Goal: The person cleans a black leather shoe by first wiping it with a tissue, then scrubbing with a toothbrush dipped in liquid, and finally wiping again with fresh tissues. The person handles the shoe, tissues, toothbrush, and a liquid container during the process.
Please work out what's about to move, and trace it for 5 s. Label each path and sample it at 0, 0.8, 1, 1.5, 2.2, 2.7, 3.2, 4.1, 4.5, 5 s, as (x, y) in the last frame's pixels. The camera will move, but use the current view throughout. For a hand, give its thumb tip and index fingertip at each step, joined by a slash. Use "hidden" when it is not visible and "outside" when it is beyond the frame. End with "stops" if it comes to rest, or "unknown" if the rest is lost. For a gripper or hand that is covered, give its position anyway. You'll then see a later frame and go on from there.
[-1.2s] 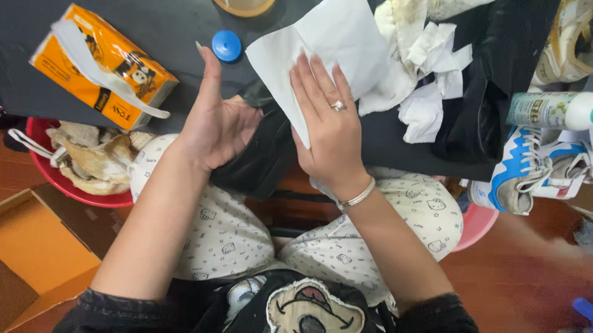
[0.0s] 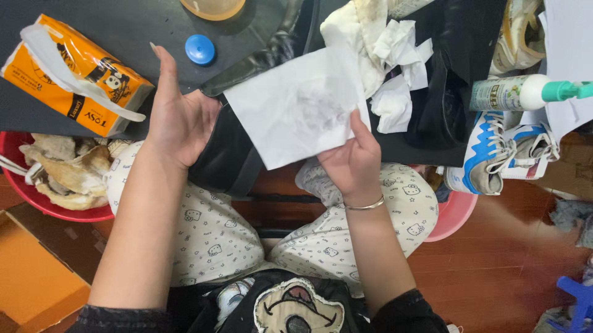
black leather shoe: (248, 74) (254, 90) (249, 91) (251, 83) (259, 88) (282, 86) (276, 99) (265, 84) (250, 98) (263, 98)
white tissue: (298, 106) (290, 93) (290, 67) (237, 134) (289, 108) (284, 129) (270, 153) (249, 128) (238, 219) (323, 191)
left hand: (153, 52)/(240, 82) (158, 45)/(250, 78) (184, 61)/(254, 93) (174, 50)/(216, 62) (240, 75)/(268, 95) (270, 94)/(285, 111) (244, 81)/(265, 92) (242, 79)/(260, 89) (227, 75)/(247, 80) (241, 68)/(270, 81)
right hand: (356, 111)/(333, 92) (292, 128)/(293, 98) (269, 120)/(271, 79) (255, 171)/(241, 132) (292, 152)/(287, 115) (285, 163)/(280, 124) (284, 175)/(270, 146) (246, 171)/(241, 134) (261, 214)/(246, 218) (334, 182)/(331, 170)

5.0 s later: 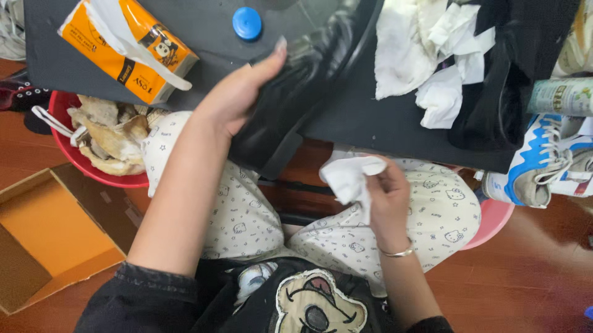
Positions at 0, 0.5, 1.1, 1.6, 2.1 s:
black leather shoe: (301, 79) (326, 126) (308, 152) (311, 147) (308, 156)
white tissue: (352, 180) (452, 150) (367, 115) (343, 107) (331, 119)
left hand: (283, 44)/(309, 61) (329, 176)/(337, 144) (307, 168)/(313, 150) (314, 164)/(318, 147) (318, 167)/(316, 152)
right hand: (364, 172)/(363, 160) (461, 152)/(469, 139) (369, 150)/(360, 118) (352, 127)/(344, 106) (327, 151)/(319, 127)

